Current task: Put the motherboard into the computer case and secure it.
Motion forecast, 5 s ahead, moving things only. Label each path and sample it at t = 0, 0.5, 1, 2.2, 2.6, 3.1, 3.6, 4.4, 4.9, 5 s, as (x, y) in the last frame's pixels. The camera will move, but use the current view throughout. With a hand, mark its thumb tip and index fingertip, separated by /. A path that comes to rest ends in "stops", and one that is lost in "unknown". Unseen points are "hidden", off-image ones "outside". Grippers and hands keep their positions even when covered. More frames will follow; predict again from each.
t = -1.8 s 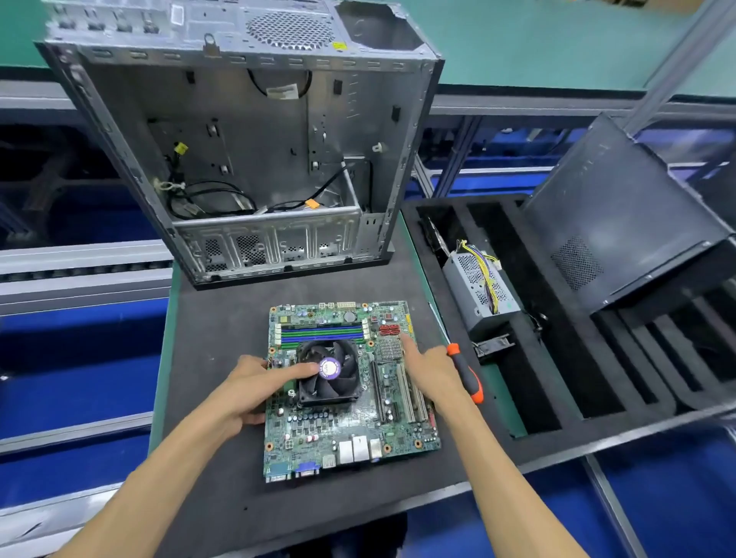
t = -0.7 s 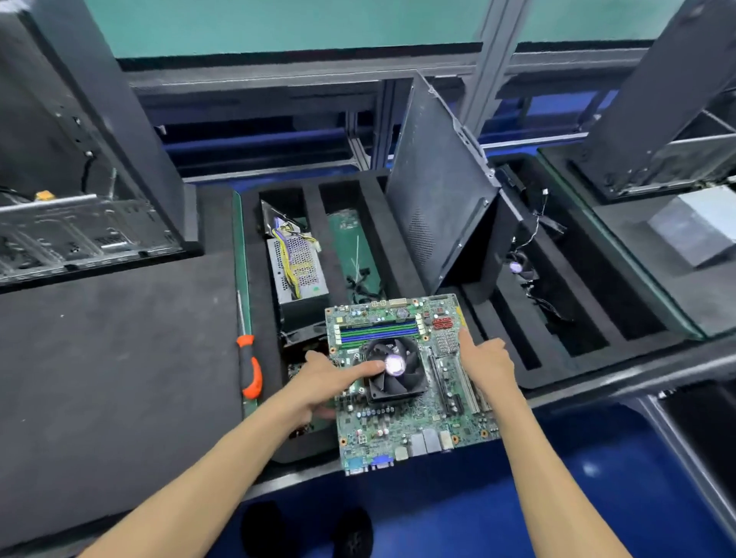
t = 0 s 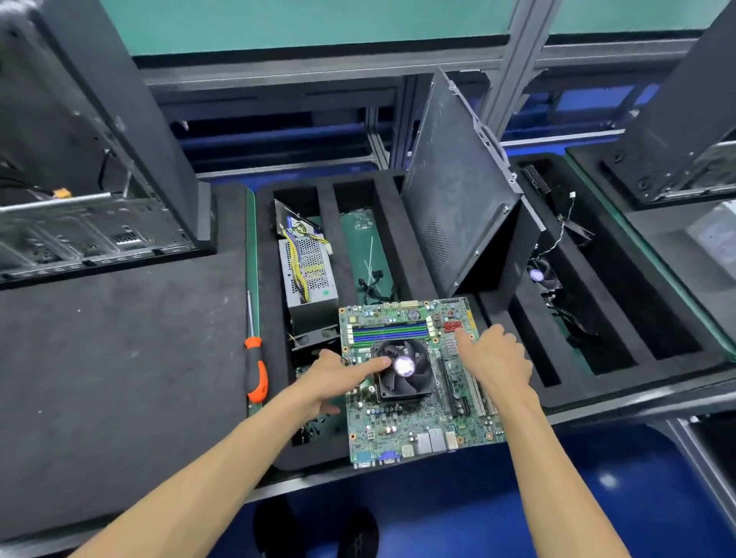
green motherboard with cooling fan: (419, 380) (432, 343) stops
open metal computer case: (86, 150) (86, 150) (86, 150) (80, 204) (103, 254) (125, 289) (138, 297) (120, 289) stops
left hand: (389, 354)/(337, 358) (211, 301)/(211, 307) outside outside outside outside outside outside outside (13, 286)/outside
right hand: (462, 326)/(495, 333) (281, 231)/(300, 236) (111, 180)/(164, 167) (129, 159)/(132, 108) (142, 177)/(138, 137) (166, 210)/(166, 196) (174, 217)/(189, 207) outside/(24, 285) (16, 243)/(64, 262) (22, 243)/(71, 265)

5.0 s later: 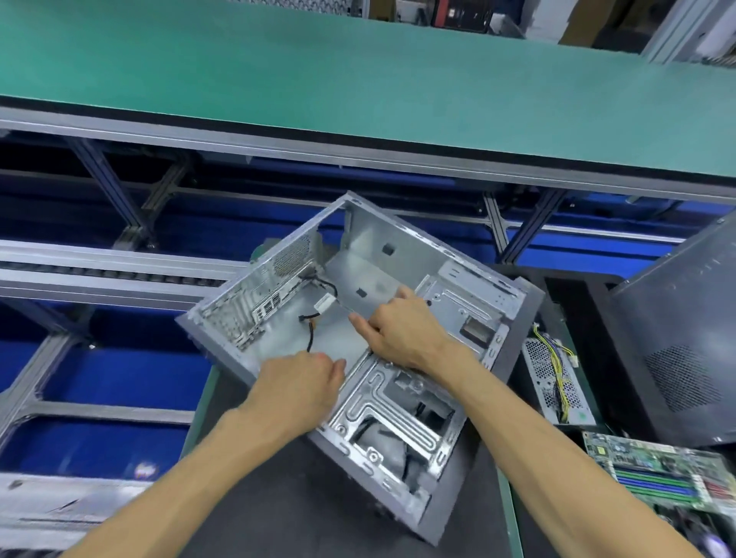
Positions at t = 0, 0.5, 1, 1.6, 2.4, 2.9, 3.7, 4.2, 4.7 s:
open metal computer case: (366, 351) (364, 358) (371, 355) (370, 333) (392, 336) (355, 335) (353, 333) (348, 339) (345, 336)
left hand: (343, 355)/(320, 383) (339, 299)/(326, 278) (251, 273)/(251, 271) (281, 316)/(268, 269) (340, 341)/(292, 353) (336, 368)/(289, 378) (434, 408)/(390, 425) (427, 421)/(381, 427) (420, 360)/(401, 334)
right hand: (351, 311)/(387, 342) (354, 321)/(373, 314) (382, 309)/(441, 280) (389, 289)/(396, 249) (420, 286)/(421, 240) (384, 281)/(355, 238) (370, 277)/(313, 260) (370, 284)/(312, 262) (424, 260)/(402, 262)

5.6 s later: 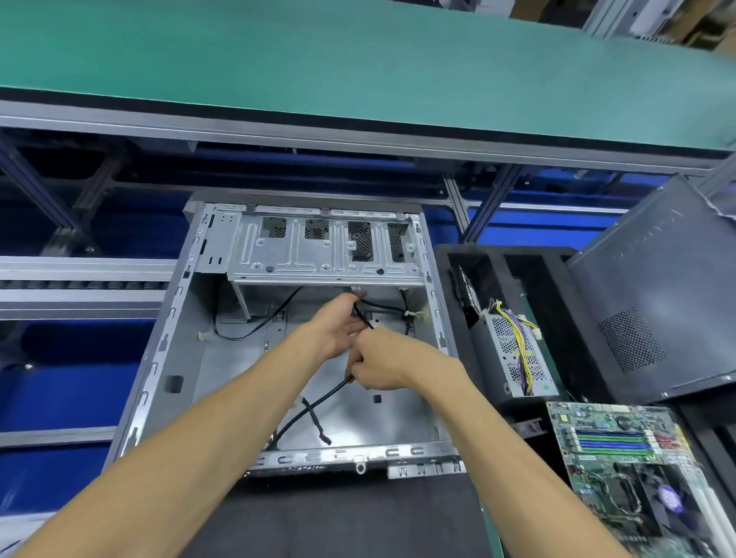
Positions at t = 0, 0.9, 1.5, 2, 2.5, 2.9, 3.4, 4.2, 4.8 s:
black cable bundle with colored connectors: (357, 351) (344, 319) (325, 327) (320, 310) (334, 325) (349, 352) stops
left hand: (365, 298)/(369, 303) (348, 294)/(351, 285) (313, 331)/(309, 335) (318, 318)/(306, 324) (326, 311)/(326, 323) (303, 383)/(301, 391) (259, 384)/(255, 390) (319, 361)/(315, 375) (273, 377)/(272, 390)
right hand: (366, 362)/(358, 376) (379, 300)/(385, 305) (371, 313)/(376, 316) (353, 310)/(356, 311) (351, 311)/(350, 323) (372, 328)/(369, 339) (359, 320)/(359, 320) (351, 321)/(355, 315) (378, 327)/(376, 339)

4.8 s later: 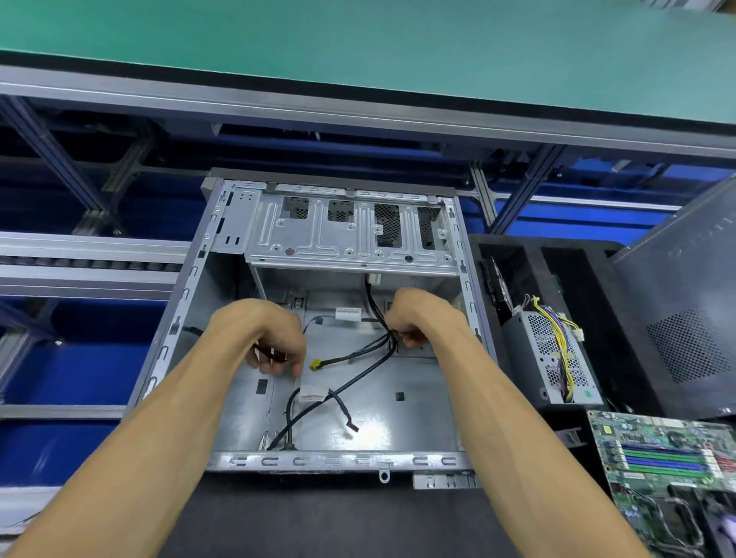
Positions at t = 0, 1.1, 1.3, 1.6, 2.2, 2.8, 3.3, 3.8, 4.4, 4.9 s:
black cable bundle with colored connectors: (374, 347) (368, 347) (365, 349) (363, 346) (358, 331) (361, 326) (385, 303) (413, 280) (401, 292) (397, 274)
left hand: (288, 367)/(288, 381) (302, 335)/(305, 325) (307, 347)/(322, 333) (320, 342)/(320, 332) (319, 314)/(322, 318) (309, 308)/(312, 319) (334, 205)/(342, 209) (380, 157)/(396, 160) (402, 183)/(398, 200) (405, 209)/(408, 215)
right hand: (402, 320)/(400, 332) (382, 327)/(387, 324) (368, 324)/(388, 293) (373, 321)/(375, 315) (379, 320)/(366, 325) (374, 333)/(384, 328) (387, 275)/(382, 282) (401, 254)/(400, 273) (388, 278)/(399, 280) (390, 248)/(397, 263)

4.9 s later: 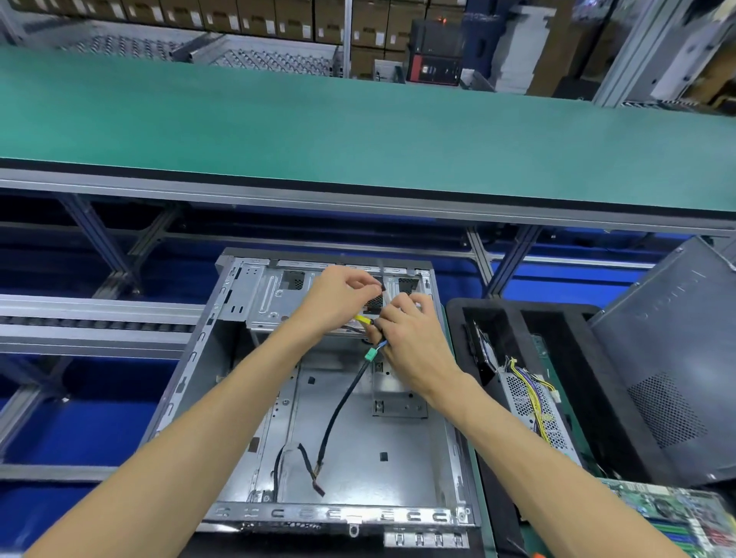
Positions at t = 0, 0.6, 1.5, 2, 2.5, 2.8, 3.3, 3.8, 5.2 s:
black cable bundle with colored connectors: (375, 339) (373, 325) (387, 308) (371, 311) (364, 335) (383, 331) (395, 303) (385, 304) (365, 309)
left hand: (381, 284)/(383, 290) (361, 403)/(360, 423) (370, 349)/(368, 374) (266, 271)/(270, 294) (298, 254)/(317, 254) (333, 224)/(365, 245) (348, 325)/(350, 335) (369, 344)/(375, 343) (335, 295)/(334, 303)
right hand: (368, 318)/(377, 329) (367, 306)/(386, 324) (387, 297)/(398, 315) (368, 298)/(373, 331) (371, 327)/(366, 324) (369, 309)/(376, 312) (384, 296)/(374, 320) (374, 296)/(376, 328) (375, 301)/(367, 308)

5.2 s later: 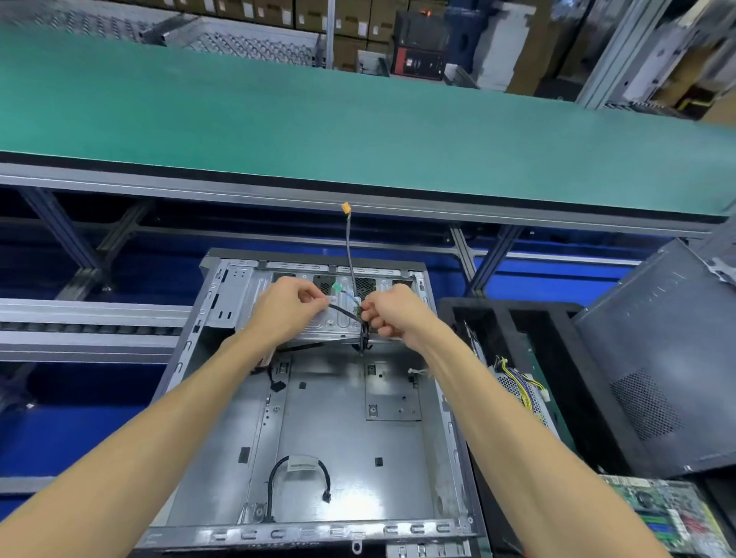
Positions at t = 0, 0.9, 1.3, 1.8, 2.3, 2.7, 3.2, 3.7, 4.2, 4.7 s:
green motherboard with cooling fan: (667, 518) (667, 518) (667, 518) (667, 518) (667, 518) outside outside outside outside outside
black cable bundle with colored connectors: (359, 313) (351, 300) (357, 307) (364, 315) stops
left hand: (329, 299)/(328, 307) (304, 248)/(311, 251) (281, 281)/(318, 259) (341, 276)/(379, 257) (586, 388)/(592, 404) (644, 492)/(572, 480) outside/(588, 540) outside/(578, 534) outside/(588, 503) (699, 471)/(527, 429)
right hand: (370, 304)/(362, 312) (346, 284)/(339, 293) (364, 276)/(355, 277) (424, 284)/(413, 286) (635, 391)/(625, 393) (718, 517)/(723, 519) (733, 552)/outside outside outside (716, 455)/(711, 459)

